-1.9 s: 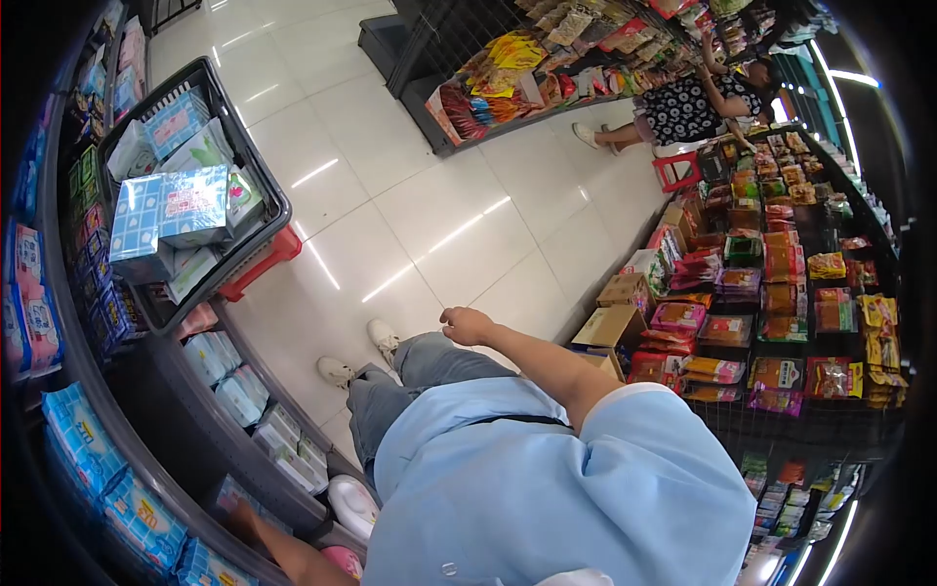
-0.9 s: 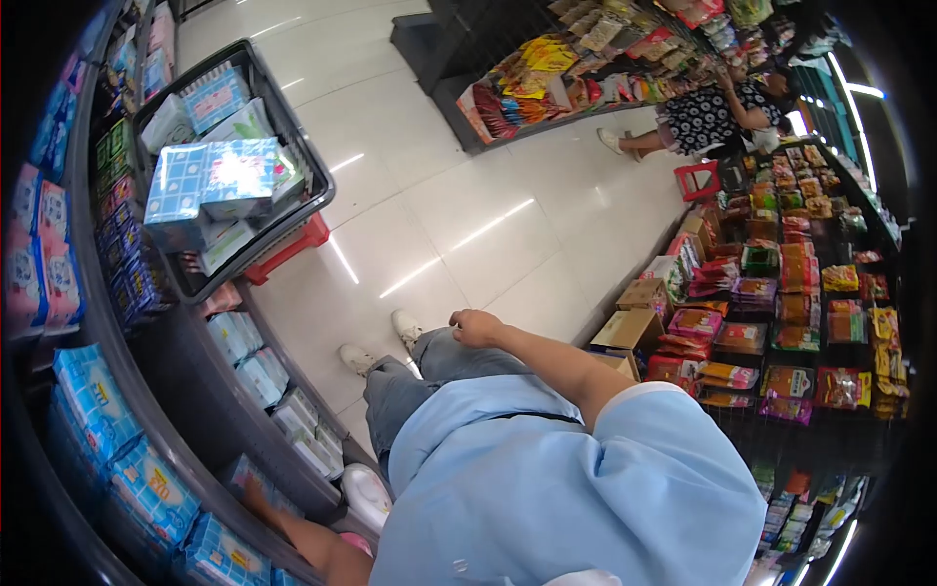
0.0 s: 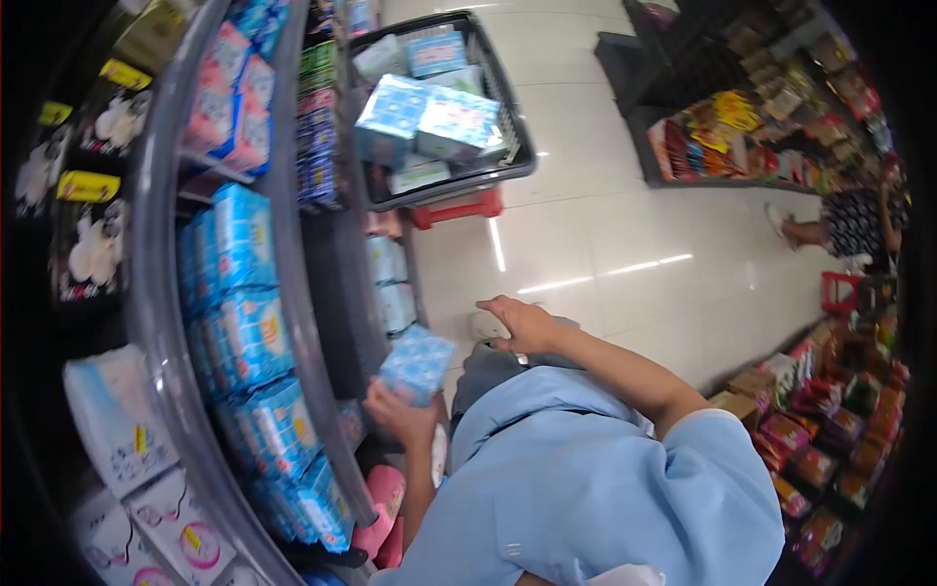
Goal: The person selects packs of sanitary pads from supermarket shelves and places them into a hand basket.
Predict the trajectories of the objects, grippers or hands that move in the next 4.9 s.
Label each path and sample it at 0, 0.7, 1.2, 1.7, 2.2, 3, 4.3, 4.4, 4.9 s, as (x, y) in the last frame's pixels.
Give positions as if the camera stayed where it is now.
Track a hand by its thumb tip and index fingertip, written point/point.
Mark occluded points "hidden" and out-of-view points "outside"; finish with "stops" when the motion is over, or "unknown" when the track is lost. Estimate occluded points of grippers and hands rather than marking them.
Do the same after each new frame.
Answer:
light blue checkered sanitary pad pack: (416, 366) (436, 294) outside (367, 55) (383, 69) stops
left hand: (433, 392)/(372, 379) (461, 325)/(384, 269) (412, 247)/(350, 210) (437, 350)/(406, 351) (385, 423)/(357, 434) unknown
right hand: (500, 348)/(481, 307) (476, 306)/(418, 240) (446, 26)/outside (381, 73)/(349, 46) (402, 59)/(389, 45) (596, 352)/(599, 341) (609, 344)/(610, 330) (608, 346)/(609, 334) (597, 338)/(598, 327)

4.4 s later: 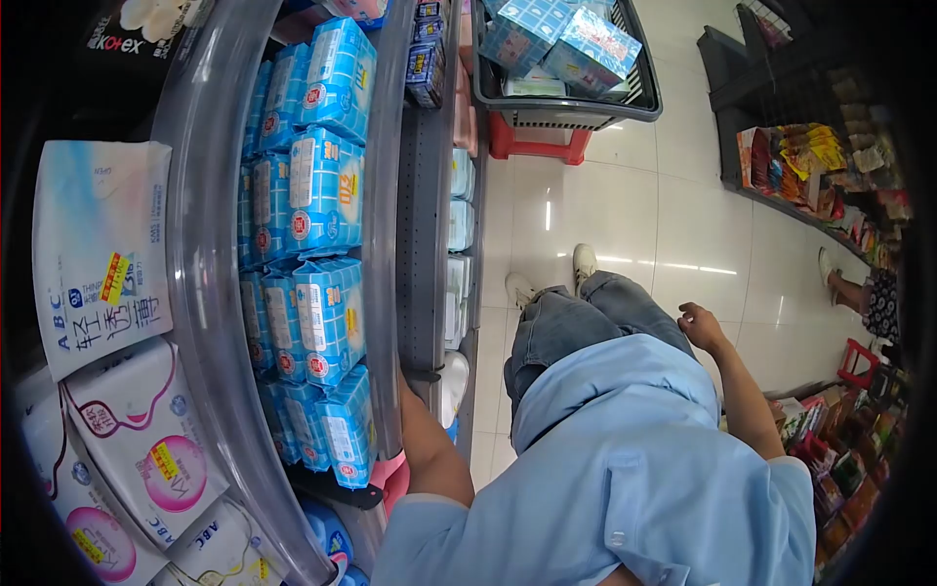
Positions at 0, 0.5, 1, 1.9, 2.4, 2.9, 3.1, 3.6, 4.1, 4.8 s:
light blue checkered sanitary pad pack: hidden hidden (488, 299) (722, 88) outside outside outside (644, 5) stops
right hand: (681, 321)/(682, 309) (672, 309)/(673, 298) (648, 255)/(644, 236) (738, 111)/(703, 99) outside (620, 1)/(613, 12) (634, 8)/(623, 13) (679, 57)/(668, 54) (660, 243)/(656, 231) (421, 256)/(419, 237)

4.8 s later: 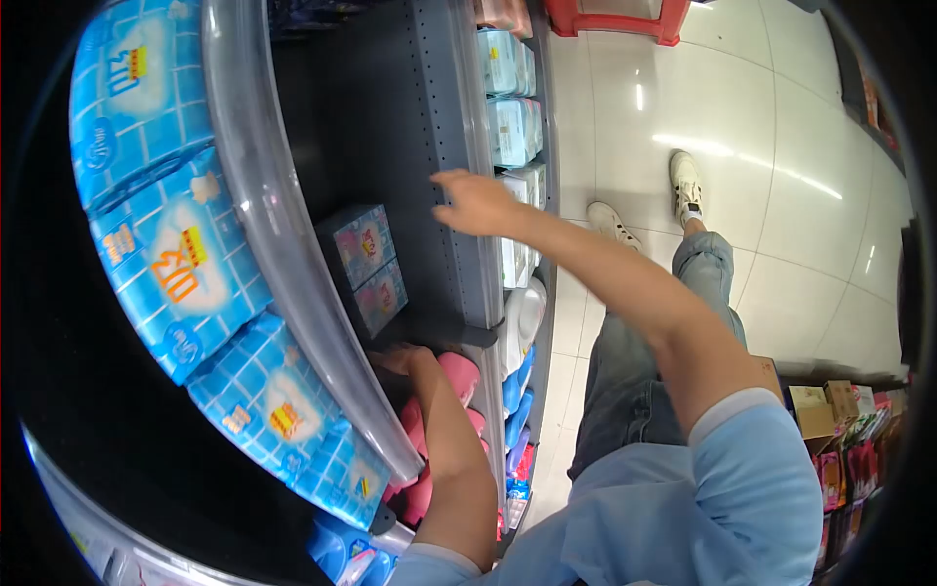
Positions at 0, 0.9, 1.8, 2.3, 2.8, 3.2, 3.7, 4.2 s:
light blue checkered sanitary pad pack: (378, 299) (383, 310) (685, 56) hidden hidden hidden hidden hidden
left hand: (369, 362)/(378, 351) (375, 348)/(379, 328) (423, 273)/(504, 150) unknown
right hand: (442, 209)/(439, 176) (396, 280)/(366, 238) unknown

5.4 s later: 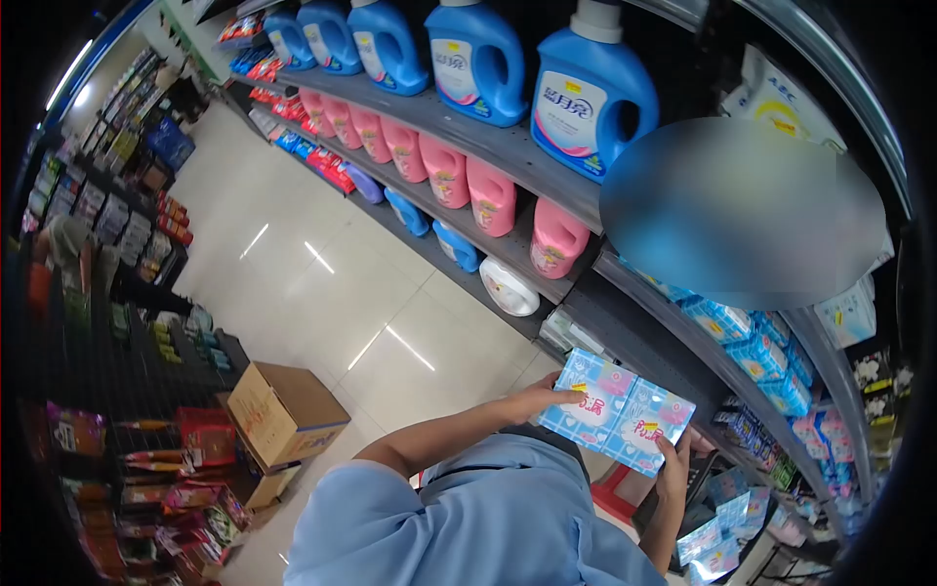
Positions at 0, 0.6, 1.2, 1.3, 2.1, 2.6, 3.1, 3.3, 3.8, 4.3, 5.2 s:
light blue checkered sanitary pad pack: (587, 398) (565, 413) (611, 407) (622, 411) (627, 419) (634, 422) (640, 422) (636, 424) (612, 411) (616, 317) (615, 280)
light blue checkered sanitary pad pack: (650, 428) (665, 408) (775, 531) (779, 539) (767, 545) (756, 539) (752, 521) stops
left hand: (582, 396)/(577, 379) (560, 414)/(556, 406) (609, 406)/(609, 403) (622, 411)/(622, 406) (631, 421)/(628, 416) (638, 425)/(633, 415) (641, 427)/(636, 413) (640, 429)/(630, 406) (603, 429)/(589, 373) (605, 338)/(600, 301) (587, 373)/(579, 353)
right hand: (658, 441)/(677, 416) (674, 416)/(701, 403) (770, 545)/(776, 550) (773, 550)/(776, 571) (769, 556)/(770, 553) (760, 551)/(763, 542) (762, 546)/(772, 546) (783, 532)/(795, 524) (646, 406)/(644, 398) (639, 334)/(649, 323) (631, 268)/(629, 272)

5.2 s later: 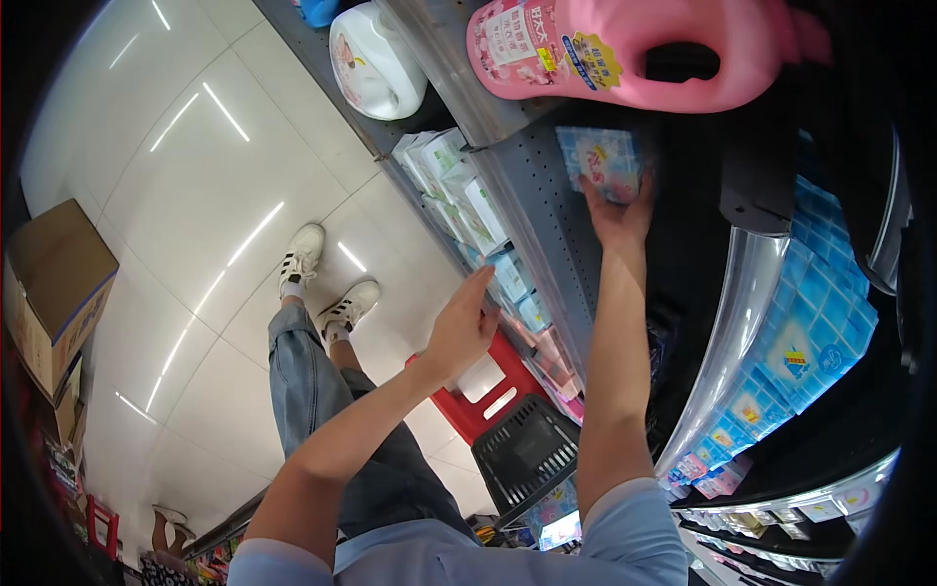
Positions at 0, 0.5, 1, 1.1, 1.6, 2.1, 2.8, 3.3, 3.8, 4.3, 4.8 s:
light blue checkered sanitary pad pack: (602, 163) (624, 133) stops
light blue checkered sanitary pad pack: (606, 500) (606, 500) (606, 500) (606, 500) (606, 500) (606, 500) (606, 500) (606, 501) (601, 486) (652, 533) (564, 418)
left hand: (494, 312)/(490, 267) (443, 324)/(434, 288) (432, 321)/(423, 285) (426, 319)/(417, 283) unknown
right hand: (646, 170)/(624, 162) (663, 136)/(643, 128) (663, 137)/(643, 125) (659, 140)/(642, 129) (643, 149)/(644, 139) (625, 214)/(613, 208) (612, 543)/(622, 538) (630, 526)/(621, 513) (615, 510)/(611, 497) (644, 564)/(684, 547) (564, 496)/(651, 434)

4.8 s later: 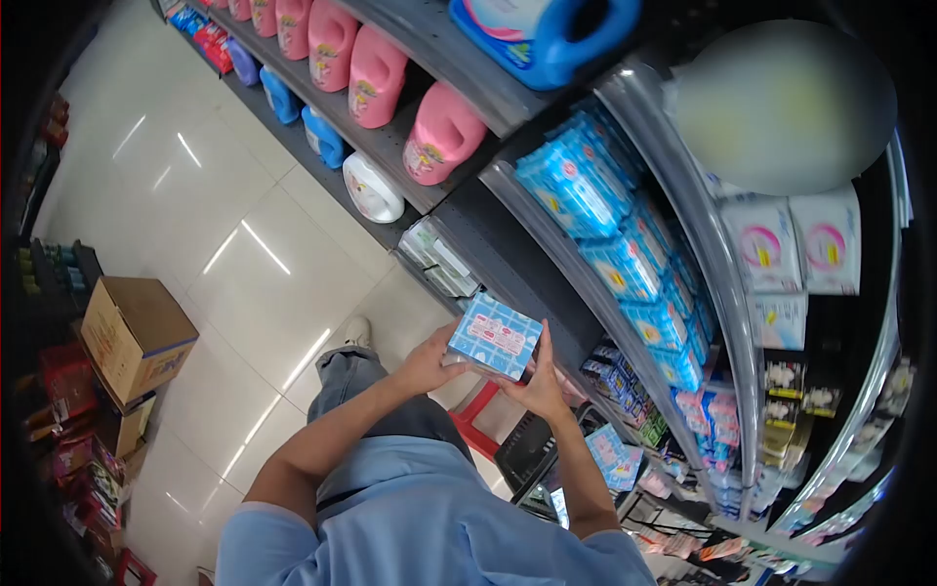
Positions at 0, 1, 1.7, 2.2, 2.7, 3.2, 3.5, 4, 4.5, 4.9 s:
light blue checkered sanitary pad pack: (495, 337) (523, 238) (541, 223) (545, 218) (535, 213) (520, 211) (527, 214) (525, 211) (523, 213) hidden
left hand: (469, 369)/(462, 320) (400, 385)/(394, 372) (393, 386)/(388, 375) (394, 384)/(389, 373) (395, 385)/(390, 375) (395, 383)/(390, 374) (395, 383)/(391, 373) (396, 381)/(391, 371) (382, 356)/(378, 344) (401, 359)/(401, 345)
right hand: (499, 380)/(548, 322) (527, 256)/(562, 232) (539, 226)/(569, 206) (543, 219)/(571, 195) (536, 210)/(556, 188) (507, 178)/(521, 154) (517, 177)/(536, 158) (524, 206)/(547, 185) (497, 367)/(503, 347) (520, 434)/(528, 418)

